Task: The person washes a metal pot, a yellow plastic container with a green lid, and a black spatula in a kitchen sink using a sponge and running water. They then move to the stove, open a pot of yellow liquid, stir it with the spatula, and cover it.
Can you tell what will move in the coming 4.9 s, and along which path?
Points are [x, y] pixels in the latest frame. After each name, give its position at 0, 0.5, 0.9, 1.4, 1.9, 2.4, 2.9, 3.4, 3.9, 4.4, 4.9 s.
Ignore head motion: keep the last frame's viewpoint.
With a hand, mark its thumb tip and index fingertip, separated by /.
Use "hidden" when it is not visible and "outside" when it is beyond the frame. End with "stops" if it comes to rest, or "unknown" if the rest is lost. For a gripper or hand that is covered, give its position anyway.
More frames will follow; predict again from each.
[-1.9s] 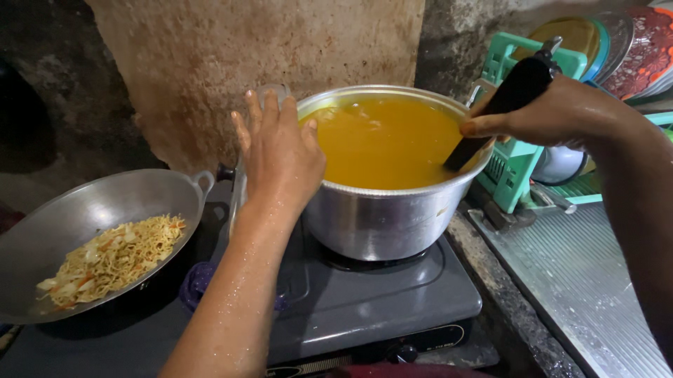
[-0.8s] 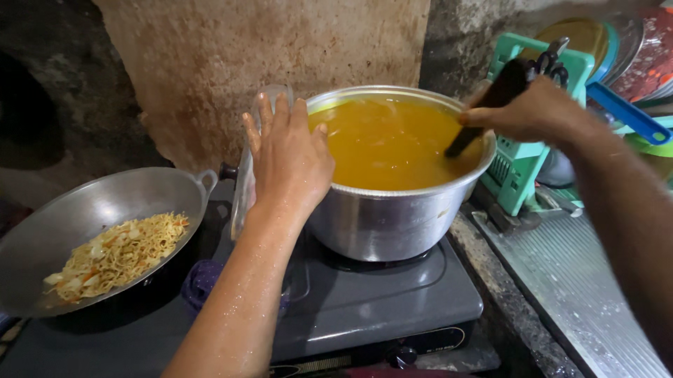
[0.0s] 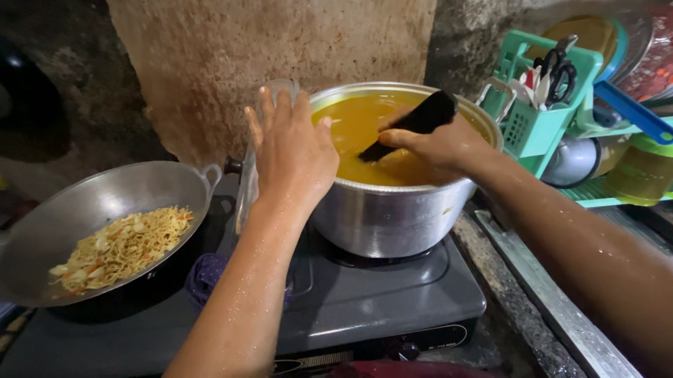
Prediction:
black spatula: [402, 130] [493, 103] [480, 126] [419, 132] [504, 113] [416, 134] [460, 114] [489, 124] [401, 136] [485, 116] [421, 131]
metal pot lid: [251, 170] [251, 169] [251, 169] [249, 173] [250, 169] [253, 171] [263, 163] [247, 175] [245, 176] [261, 167] [268, 166]
left hand: [325, 122]/[302, 95] [321, 127]/[298, 102] [324, 125]/[301, 99] [322, 125]/[299, 97] [320, 125]/[300, 100] [319, 123]/[296, 97] [316, 123]/[294, 96] [316, 116]/[292, 86] [313, 115]/[291, 89] [309, 117]/[288, 89] [308, 121]/[287, 96]
right hand: [384, 137]/[385, 128] [474, 109]/[477, 107] [454, 131]/[463, 129] [408, 138]/[412, 130] [480, 122]/[482, 118] [404, 138]/[408, 131] [442, 125]/[452, 115] [460, 130]/[466, 130] [388, 138]/[389, 131] [464, 122]/[467, 115] [406, 134]/[412, 129]

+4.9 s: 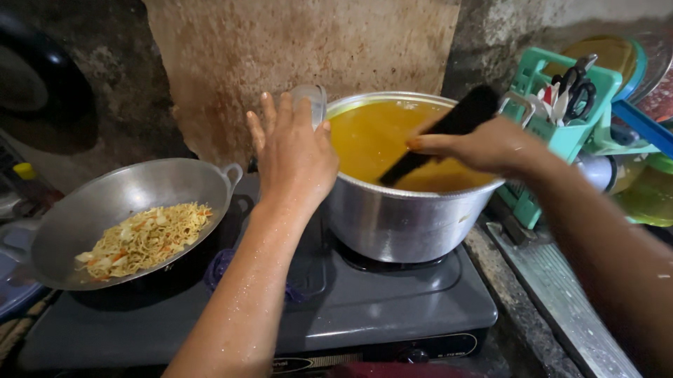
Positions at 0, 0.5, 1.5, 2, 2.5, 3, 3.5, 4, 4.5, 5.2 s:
black spatula: [433, 141] [470, 124] [440, 138] [522, 127] [408, 133] [517, 118] [468, 154] [485, 114] [489, 125] [550, 93]
metal pot lid: [284, 168] [287, 167] [287, 168] [288, 170] [284, 170] [292, 172] [292, 176] [289, 179] [292, 178] [321, 123]
left hand: [325, 127]/[305, 103] [324, 129]/[302, 103] [323, 130]/[302, 107] [321, 132]/[299, 108] [319, 132]/[297, 108] [312, 135]/[291, 114] [308, 130]/[294, 113] [265, 137]/[262, 136] [265, 158]/[261, 166] [275, 90]/[277, 85]
right hand: [418, 143]/[424, 138] [455, 130]/[464, 130] [436, 136]/[441, 129] [493, 135]/[501, 140] [396, 135]/[399, 128] [499, 121]/[501, 121] [454, 152]/[456, 151] [495, 113]/[497, 102] [486, 121]/[490, 110] [639, 87]/[613, 90]

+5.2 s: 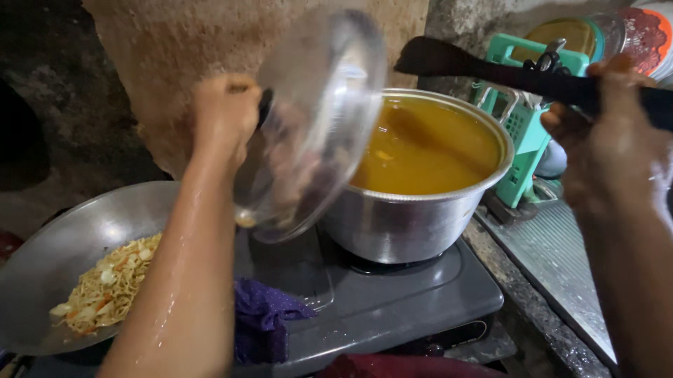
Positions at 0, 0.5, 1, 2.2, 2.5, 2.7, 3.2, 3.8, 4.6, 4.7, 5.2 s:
black spatula: [536, 82] [625, 45] [575, 71] [511, 126] [509, 133] [503, 134] [483, 116] [483, 116] [483, 116] [483, 116] hidden
metal pot lid: [308, 126] [380, 114] [410, 120] [403, 138] [405, 138] [404, 138] [393, 136] [393, 136] [393, 136] [393, 136] hidden
left hand: [257, 96]/[259, 90] [375, 62]/[378, 56] [426, 68]/[426, 60] [417, 90]/[424, 85] [421, 95]/[426, 88] [431, 102]/[428, 94] [564, 121]/[554, 115] outside outside outside outside
right hand: [620, 72]/[593, 75] outside [662, 57]/[610, 63] [560, 119]/[522, 128] [541, 132]/[524, 152] [525, 155]/[515, 165] [547, 237]/[575, 233] outside outside outside outside

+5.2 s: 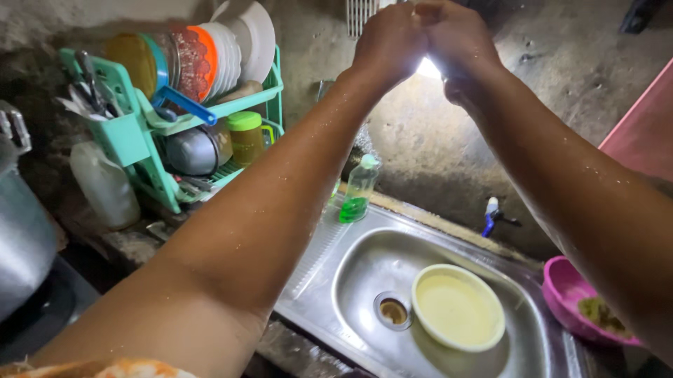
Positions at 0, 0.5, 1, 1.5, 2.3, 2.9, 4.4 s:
long-handled metal turner: hidden hidden outside outside outside [389, 252] [352, 311]
left hand: [413, 29]/[414, 17] outside outside outside outside [387, 256]/[389, 261] [390, 287]/[388, 293]
right hand: [411, 27]/[406, 10] outside outside outside unknown

